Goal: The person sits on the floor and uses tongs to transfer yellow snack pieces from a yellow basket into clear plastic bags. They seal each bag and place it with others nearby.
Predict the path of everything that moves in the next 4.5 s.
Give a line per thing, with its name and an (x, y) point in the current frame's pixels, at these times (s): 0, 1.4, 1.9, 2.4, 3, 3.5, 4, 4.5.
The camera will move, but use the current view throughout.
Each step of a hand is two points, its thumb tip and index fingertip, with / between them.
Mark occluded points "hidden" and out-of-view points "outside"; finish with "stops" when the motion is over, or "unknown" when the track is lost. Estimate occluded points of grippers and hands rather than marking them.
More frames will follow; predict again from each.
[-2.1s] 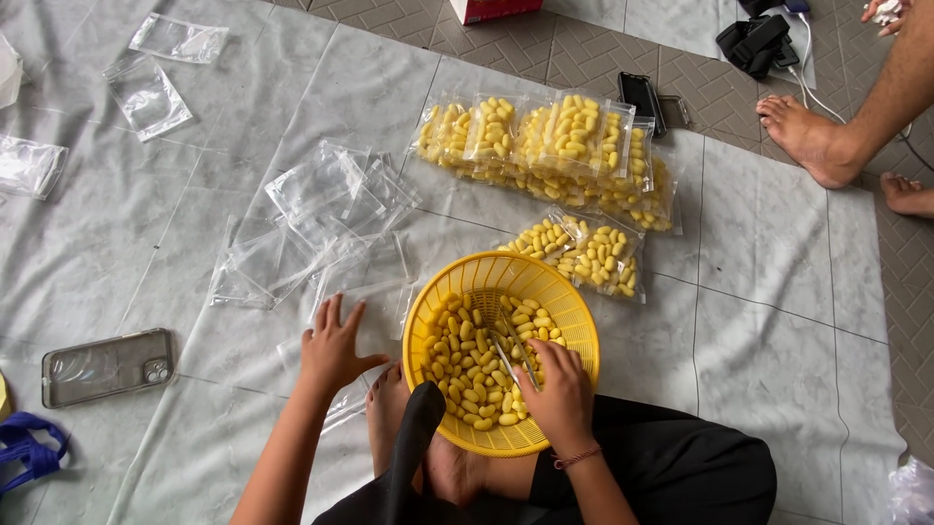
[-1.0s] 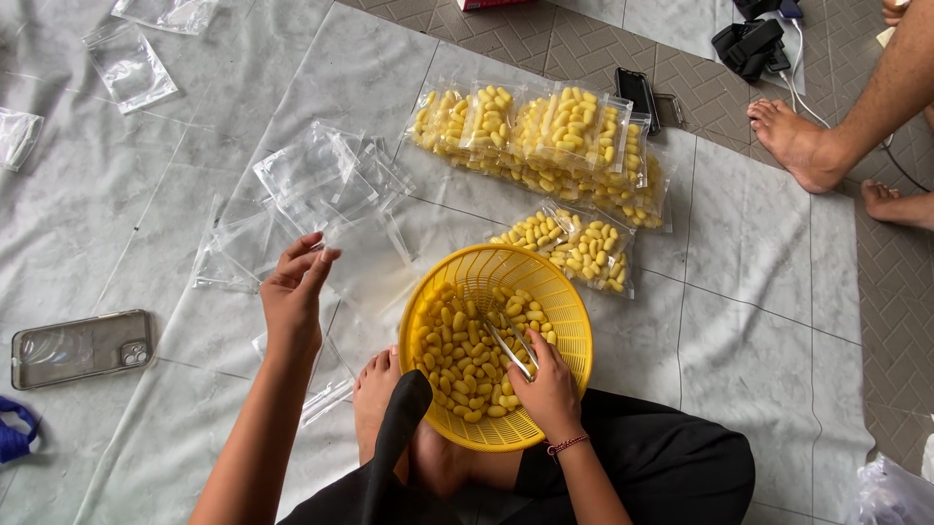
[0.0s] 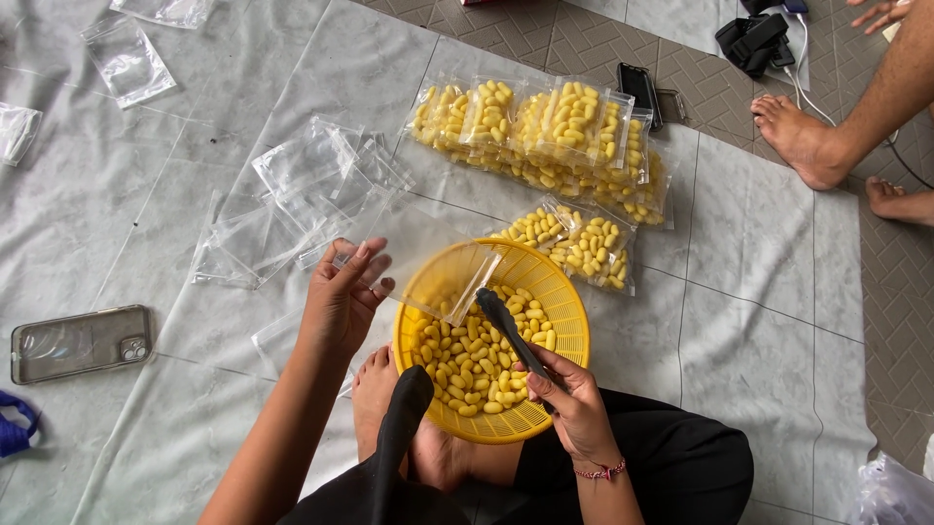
metal tongs with black tips: (517, 338) (577, 325) (562, 326) (558, 328) (559, 324) (520, 367) (506, 380) (510, 360)
clear plastic zip bag: (430, 265) (490, 327) (477, 342) (486, 353) (472, 345) (468, 342) (457, 330) (456, 333)
left hand: (368, 249)/(353, 261) (502, 403)/(522, 297) (513, 395)/(516, 323) (512, 406)/(518, 326) (521, 407)/(515, 336) (502, 369)/(481, 318) (486, 350)/(461, 302) (484, 356)/(460, 304)
right hand: (529, 378)/(524, 347) (510, 350)/(541, 334) (501, 357)/(525, 339) (503, 363)/(526, 339) (514, 368)/(527, 348) (520, 391)/(533, 357) (495, 387)/(504, 359) (515, 392)/(527, 354)

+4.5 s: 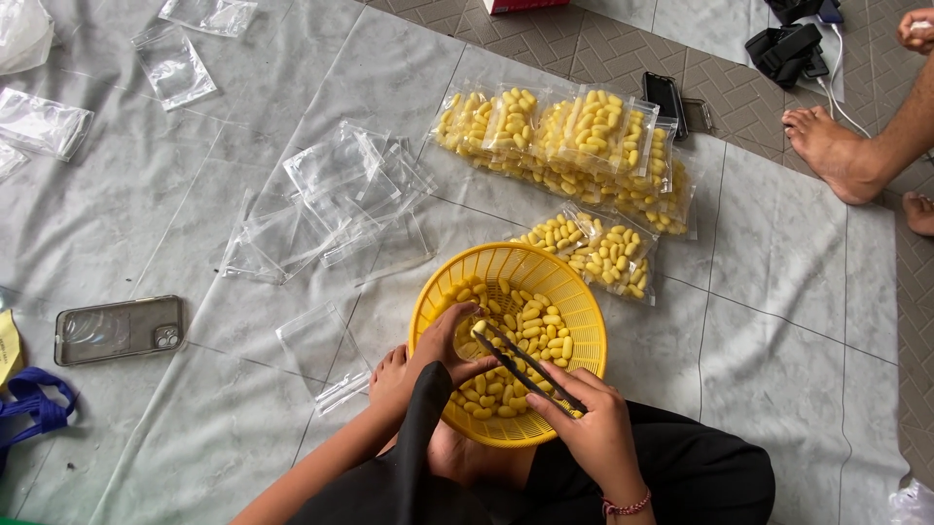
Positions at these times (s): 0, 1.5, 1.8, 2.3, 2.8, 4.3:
metal tongs with black tips: (525, 367) (520, 314) (523, 334) (507, 329) (525, 319) (517, 326)
left hand: (500, 362)/(478, 309) (498, 348)/(473, 306) (498, 342)/(470, 300) (497, 339)/(468, 300) (495, 343)/(464, 298) (470, 327)/(462, 294)
right hand: (530, 400)/(543, 361) (517, 335)/(532, 315) (527, 363)/(528, 340) (505, 352)/(521, 334) (528, 345)/(525, 323) (515, 351)/(519, 338)

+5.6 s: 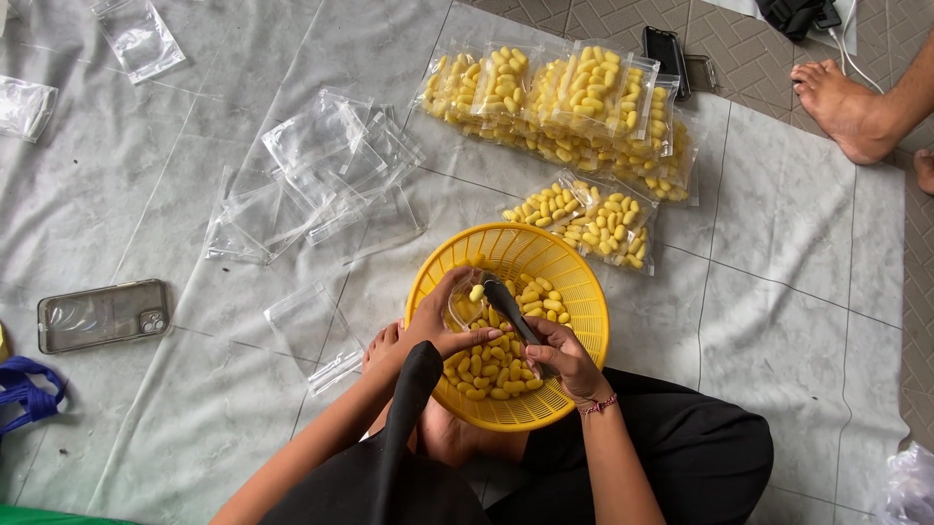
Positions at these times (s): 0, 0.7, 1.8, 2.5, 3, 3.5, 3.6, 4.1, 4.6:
metal tongs with black tips: (517, 319) (504, 323) (520, 310) (526, 302) (521, 313) (518, 294) (518, 291) (512, 299) (515, 318)
left hand: (498, 336)/(473, 269) (480, 304)/(475, 269) (497, 318)/(470, 261) stops
right hand: (528, 348)/(512, 327) (496, 342)/(511, 325) (509, 330)/(525, 315) (524, 327)/(519, 310) (508, 327)/(530, 311) (516, 310)/(530, 293) (517, 313)/(535, 294) (514, 318)/(524, 298) (511, 331)/(523, 309)

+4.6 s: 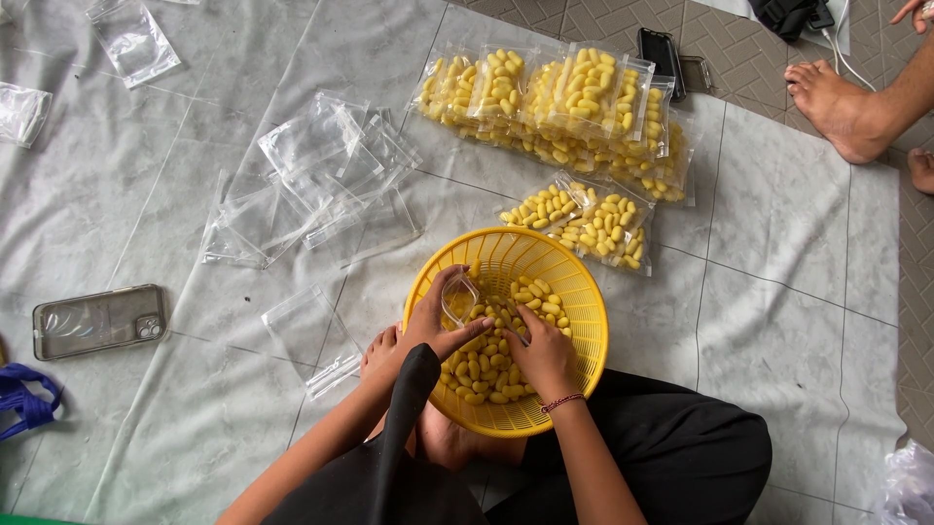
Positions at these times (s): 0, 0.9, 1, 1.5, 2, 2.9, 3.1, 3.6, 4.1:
metal tongs with black tips: (512, 319) (514, 315) (522, 294) (516, 300) (522, 311) (529, 288) (508, 335) (516, 329) (530, 304)
clear plastic zip bag: (460, 305) (459, 305) (460, 304) (458, 305) (457, 305) (460, 311) (459, 313) (452, 328) (459, 308)
left hand: (495, 320)/(465, 264) (493, 323)/(464, 265) (493, 322)/(469, 267) (493, 313)/(467, 264) (490, 313)/(463, 262) (491, 322)/(468, 271) (490, 317)/(474, 277) (399, 280)/(460, 260) (492, 341)/(480, 269)
right hand: (509, 333)/(521, 310) (512, 337)/(528, 305) (516, 319)/(537, 295) (513, 320)/(527, 300) (517, 331)/(534, 306) (522, 320)/(533, 294) (506, 351)/(522, 326) (518, 352)/(529, 322) (527, 329)/(541, 302)

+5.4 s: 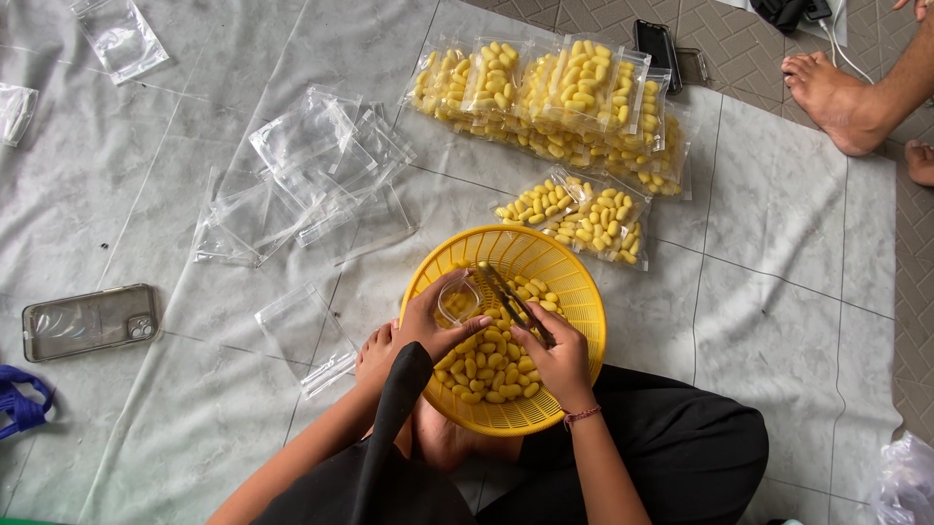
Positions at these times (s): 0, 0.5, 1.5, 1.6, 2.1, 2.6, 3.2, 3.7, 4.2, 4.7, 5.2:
metal tongs with black tips: (517, 305) (520, 310) (517, 309) (510, 313) (513, 317) (512, 324) (530, 378) (512, 321) (510, 332) stops
clear plastic zip bag: (460, 305) (461, 305) (459, 304) (459, 304) (454, 305) (447, 301) (454, 307) (453, 300) (466, 312) (442, 294) (473, 316)
left hand: (488, 317)/(468, 268) (491, 327)/(468, 270) (487, 322)/(466, 271) (488, 323)/(466, 270) (487, 319)/(465, 272) (480, 308)/(454, 265) (484, 322)/(461, 277) (483, 314)/(458, 268) (488, 335)/(470, 274) (477, 299)/(434, 267) (487, 344)/(480, 279)
right hand: (513, 327)/(523, 303) (517, 340)/(520, 311) (523, 333)/(517, 306) (521, 340)/(513, 309) (511, 339)/(529, 310) (510, 347)/(527, 323) (538, 404)/(539, 372) (509, 348)/(524, 316) (513, 370)/(513, 340) (502, 359)/(509, 336) (503, 369)/(509, 330)

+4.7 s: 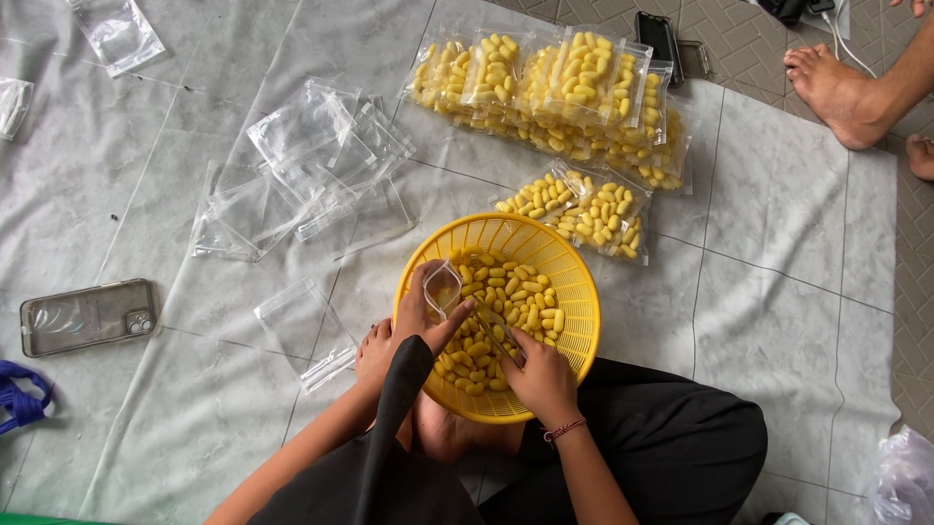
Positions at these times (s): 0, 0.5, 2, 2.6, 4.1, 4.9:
metal tongs with black tips: (499, 332) (504, 330) (533, 307) (523, 313) (541, 337) (539, 345)
clear plastic zip bag: (444, 293) (474, 314) (472, 304) (456, 298) (491, 335) (455, 282)
left hand: (478, 297)/(435, 266) (488, 343)/(481, 278) (498, 339)/(484, 280) (486, 327)/(472, 267) (507, 351)/(518, 315) (466, 300)/(463, 238)
right hand: (503, 357)/(510, 335) (504, 367)/(511, 329) (520, 337)/(526, 324) (513, 337)/(517, 327) (579, 359)/(547, 322) (552, 372)/(556, 328)

